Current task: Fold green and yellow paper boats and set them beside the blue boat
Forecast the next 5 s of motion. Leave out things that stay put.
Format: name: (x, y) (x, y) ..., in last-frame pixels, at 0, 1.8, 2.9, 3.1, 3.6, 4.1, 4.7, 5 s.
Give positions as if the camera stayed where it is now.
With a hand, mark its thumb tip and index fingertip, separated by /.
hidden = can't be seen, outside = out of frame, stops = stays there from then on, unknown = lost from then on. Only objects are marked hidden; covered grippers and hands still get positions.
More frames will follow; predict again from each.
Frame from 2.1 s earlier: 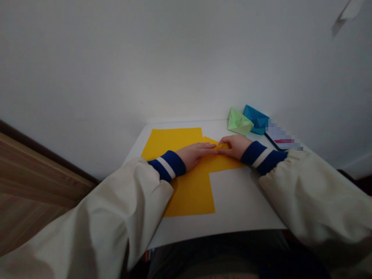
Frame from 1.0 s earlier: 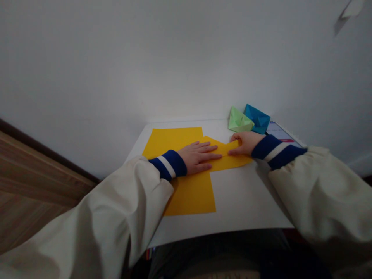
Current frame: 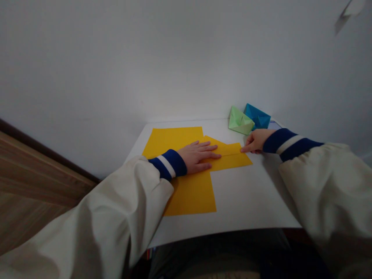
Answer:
folded yellow paper: (216, 153) (215, 145) (213, 143) (214, 144) (214, 143) stops
right hand: (240, 151)/(252, 152) (235, 140)/(235, 146) (223, 147)/(214, 146) (224, 148)/(215, 147) (228, 145)/(226, 147) (234, 142)/(236, 145) (235, 139)/(240, 144) (235, 138)/(242, 143)

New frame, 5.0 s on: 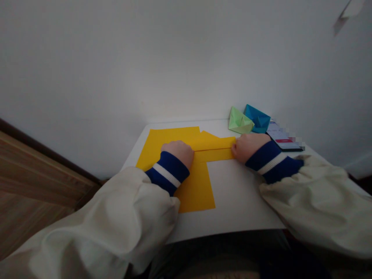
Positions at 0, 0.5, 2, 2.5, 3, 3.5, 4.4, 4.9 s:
folded yellow paper: (209, 148) (210, 148) (215, 136) (223, 131) (238, 131) (215, 153) (214, 147) (212, 146)
left hand: (194, 150)/(184, 155) (199, 152)/(200, 142) (206, 148)/(197, 134) (206, 148)/(205, 135) (198, 135)/(200, 132) (197, 133)/(204, 134) (204, 158)/(205, 158) (206, 157)/(201, 159)
right hand: (233, 145)/(240, 150) (227, 146)/(233, 138) (236, 126)/(235, 122) (225, 137)/(222, 127) (233, 134)/(231, 131) (227, 154)/(220, 151) (224, 156)/(216, 152) (222, 158)/(217, 157)

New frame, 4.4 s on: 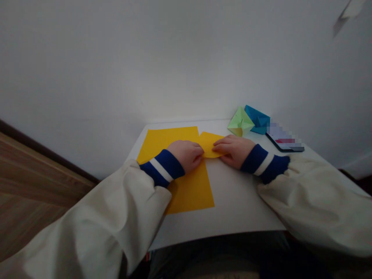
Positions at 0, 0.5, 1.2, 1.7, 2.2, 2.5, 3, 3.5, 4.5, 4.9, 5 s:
left hand: (201, 157)/(202, 157) (203, 155)/(198, 157) (202, 154)/(194, 159) (202, 157)/(194, 157) (201, 157)/(192, 159) (203, 155)/(195, 158) (202, 155)/(194, 154) (196, 158)/(187, 157) (201, 148)/(192, 142) (204, 154)/(199, 148) (203, 153)/(197, 149)
right hand: (221, 155)/(213, 151) (218, 156)/(213, 156) (228, 152)/(234, 155) (232, 153)/(236, 153) (234, 154)/(239, 153) (217, 155)/(219, 152) (213, 150)/(216, 150) (214, 152)/(216, 150) (214, 153)/(216, 151) (211, 153)/(211, 147) (212, 155)/(211, 147)

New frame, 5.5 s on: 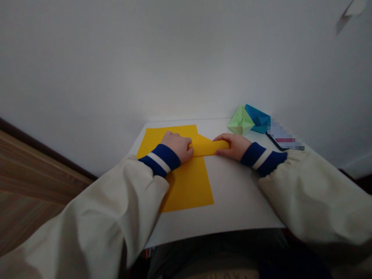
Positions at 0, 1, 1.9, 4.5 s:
left hand: (192, 147)/(187, 147) (199, 150)/(197, 145) (197, 152)/(196, 145) (179, 157)/(189, 145)
right hand: (216, 152)/(214, 143) (220, 149)/(224, 147) (229, 155)/(235, 155) (233, 150)/(235, 153)

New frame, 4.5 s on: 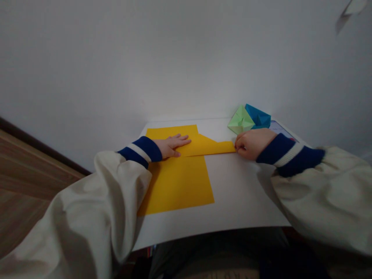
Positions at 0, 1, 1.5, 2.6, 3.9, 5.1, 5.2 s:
folded yellow paper: (202, 146) (208, 143) (207, 145) (206, 137) (211, 145) stops
left hand: (179, 154)/(190, 141) (191, 153)/(196, 137) (182, 155)/(195, 142) (199, 151)/(197, 129) (201, 148)/(202, 147) (193, 154)/(207, 149) (195, 153)/(208, 150)
right hand: (239, 147)/(241, 150) (227, 149)/(220, 152) unknown

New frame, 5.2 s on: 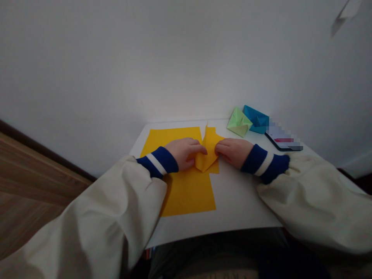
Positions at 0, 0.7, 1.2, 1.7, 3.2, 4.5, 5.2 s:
folded yellow paper: (209, 150) (207, 144) (208, 145) (210, 143) (211, 139) (211, 144) (212, 145)
left hand: (193, 158)/(205, 155) (196, 152)/(204, 152) (202, 164)/(209, 151) (206, 168)/(207, 153) (200, 165)/(211, 167) (204, 164)/(208, 166) (207, 167)/(206, 170)
right hand: (222, 154)/(217, 156) (217, 161)/(208, 157) (214, 163)/(213, 164) (212, 163)/(211, 162) (211, 158)/(211, 157) (215, 161)/(217, 161) (216, 160)/(218, 162)

